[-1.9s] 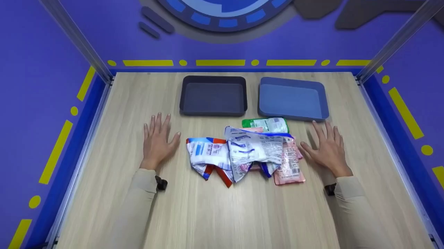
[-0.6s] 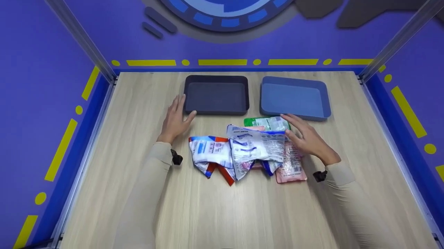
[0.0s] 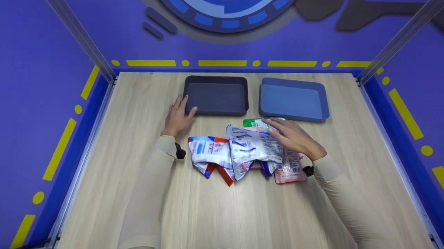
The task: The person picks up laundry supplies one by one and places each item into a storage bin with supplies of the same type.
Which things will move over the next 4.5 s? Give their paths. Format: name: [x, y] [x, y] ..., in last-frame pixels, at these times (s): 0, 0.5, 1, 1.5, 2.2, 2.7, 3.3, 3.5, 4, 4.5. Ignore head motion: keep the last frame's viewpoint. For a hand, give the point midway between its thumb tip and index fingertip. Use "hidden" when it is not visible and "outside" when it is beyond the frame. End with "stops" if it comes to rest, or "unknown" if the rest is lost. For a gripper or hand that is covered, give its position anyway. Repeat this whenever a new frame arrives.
white pouch with dark blue edge: [255, 145] [253, 145] [253, 146] [252, 145] [250, 141] [250, 140] [250, 139] stops
right hand: [268, 128] [256, 140] [250, 154] [249, 151] [247, 145] [247, 145] [249, 142] [249, 142] [250, 139] [251, 136]

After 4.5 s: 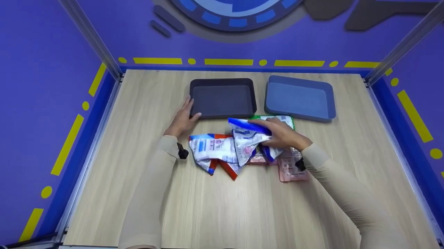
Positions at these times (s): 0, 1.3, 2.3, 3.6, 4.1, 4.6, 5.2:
white pouch with dark blue edge: [255, 136] [255, 117] [251, 109] [246, 103] [240, 98] [231, 91] [224, 88]
right hand: [257, 135] [259, 117] [253, 108] [248, 103] [244, 97] [235, 90] [228, 87]

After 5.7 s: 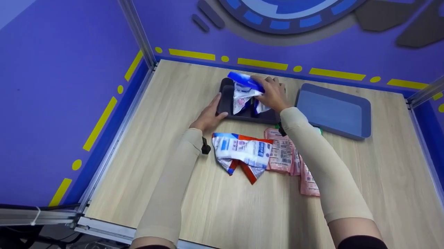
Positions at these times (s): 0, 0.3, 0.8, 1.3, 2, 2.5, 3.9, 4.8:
white pouch with dark blue edge: [251, 90] [249, 92] [249, 95] [248, 95] [251, 97] stops
right hand: [254, 89] [251, 90] [252, 93] [252, 96] [247, 101] [247, 103] [251, 105] [245, 122]

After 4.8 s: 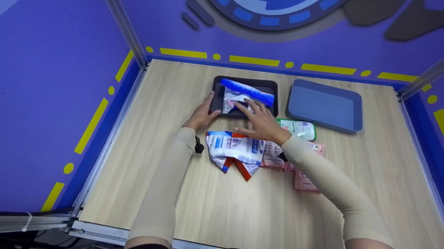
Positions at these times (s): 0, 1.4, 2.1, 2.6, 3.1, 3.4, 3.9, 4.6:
right hand: [238, 119] [230, 154] [231, 159] [231, 158] [231, 158] [231, 158] [231, 157] [233, 154]

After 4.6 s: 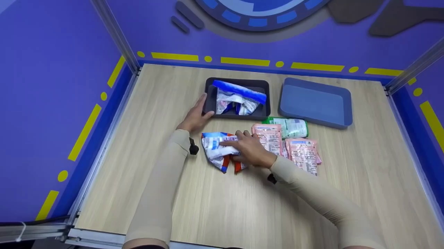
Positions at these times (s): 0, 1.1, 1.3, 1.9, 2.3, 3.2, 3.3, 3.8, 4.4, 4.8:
white pouch with red and light blue trim: [229, 147] [230, 146] [231, 144] [233, 140] [235, 134] [238, 121] [238, 119] [241, 111] [241, 102] [241, 96]
right hand: [228, 154] [231, 151] [233, 149] [236, 145] [238, 140] [243, 126] [243, 124] [244, 116] [246, 107] [246, 102]

